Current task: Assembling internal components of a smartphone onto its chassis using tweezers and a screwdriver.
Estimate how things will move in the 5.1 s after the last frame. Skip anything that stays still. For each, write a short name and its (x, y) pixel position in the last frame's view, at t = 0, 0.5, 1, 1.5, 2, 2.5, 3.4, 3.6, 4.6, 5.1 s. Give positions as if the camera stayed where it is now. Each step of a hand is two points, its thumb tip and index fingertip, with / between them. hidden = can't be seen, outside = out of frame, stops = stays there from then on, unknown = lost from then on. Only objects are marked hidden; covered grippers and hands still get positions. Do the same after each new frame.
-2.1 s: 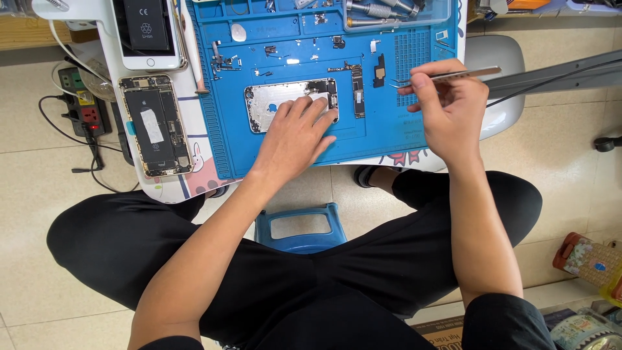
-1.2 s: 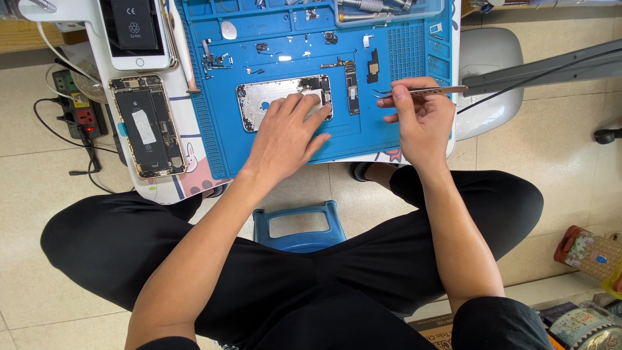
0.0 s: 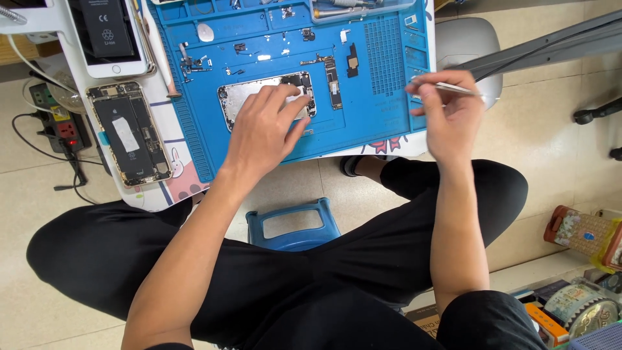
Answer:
curved metal tweezers: (449, 87) (333, 145) (328, 145) (329, 145) (355, 120) (355, 118) (354, 166) (354, 167) (354, 152) (354, 90)
left hand: (306, 116)/(306, 97) (290, 105)/(290, 95) (291, 106)/(292, 92) (291, 107)/(292, 95) (301, 118)/(307, 122) (306, 122)/(306, 127) (307, 129)/(309, 131) (308, 131)/(307, 131) (310, 124)/(311, 122) (309, 109)/(304, 94)
right hand: (424, 85)/(426, 79) (313, 148)/(310, 142) (310, 147)/(308, 141) (310, 147)/(306, 142) (326, 126)/(325, 121) (328, 125)/(326, 120) (328, 143)/(317, 150) (328, 142)/(319, 152) (326, 135)/(320, 140) (324, 101)/(323, 94)

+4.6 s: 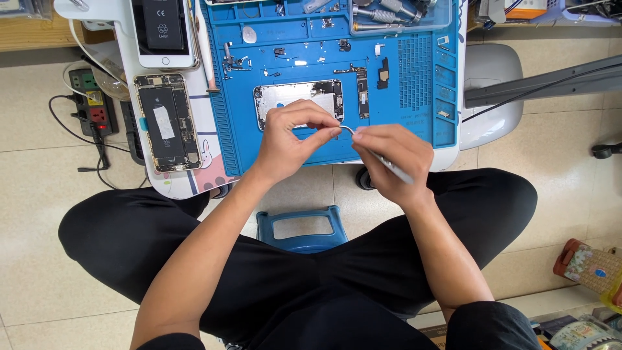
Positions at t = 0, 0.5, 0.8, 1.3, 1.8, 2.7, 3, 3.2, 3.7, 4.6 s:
curved metal tweezers: (382, 158) (384, 101) (392, 73) (371, 84) (368, 85) (366, 86) (368, 85) (366, 86) (364, 89) (363, 92)
left hand: (340, 128)/(342, 127) (337, 115)/(335, 100) (346, 133)/(339, 108) stops
right hand: (356, 140)/(351, 144) (354, 109)/(353, 102) (366, 81)/(364, 82) (355, 91)/(352, 88) (354, 93)/(351, 90) stops

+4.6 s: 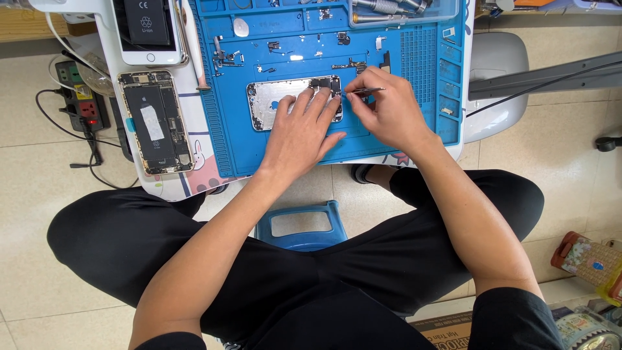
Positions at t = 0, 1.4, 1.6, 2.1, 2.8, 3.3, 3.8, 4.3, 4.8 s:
curved metal tweezers: (364, 90) (366, 89) (366, 89) (365, 89) (366, 89) (359, 93) (352, 84) (350, 85) (356, 83)

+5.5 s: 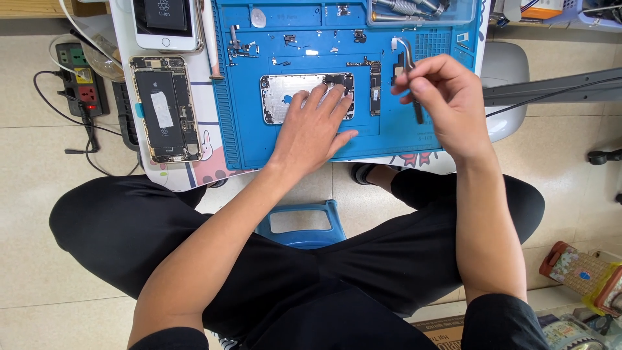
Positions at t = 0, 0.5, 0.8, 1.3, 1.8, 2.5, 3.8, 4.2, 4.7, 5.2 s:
curved metal tweezers: (412, 80) (378, 92) (374, 92) (370, 91) (373, 91) (372, 91) (373, 93) (386, 93) (397, 78) (370, 90)
right hand: (412, 78)/(409, 77) (379, 88)/(374, 86) (376, 86)/(371, 86) (376, 88)/(371, 90) (377, 88)/(371, 87) (374, 89)/(371, 87) (376, 91)/(371, 87) (394, 88)/(373, 79) (379, 79)/(377, 78) (364, 90)/(361, 87)

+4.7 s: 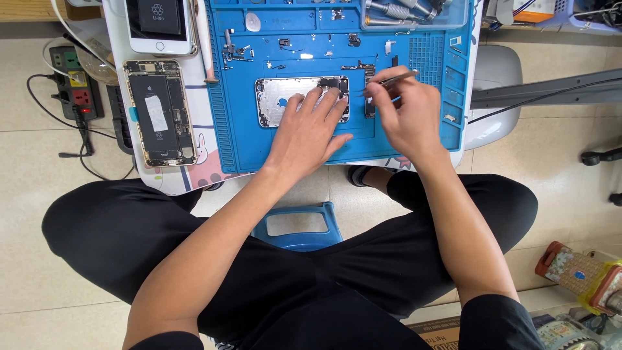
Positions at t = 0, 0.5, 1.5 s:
curved metal tweezers: (391, 81) (365, 92) (361, 93)
right hand: (374, 81)/(371, 81) (359, 93)/(355, 90) (356, 92)/(352, 91)

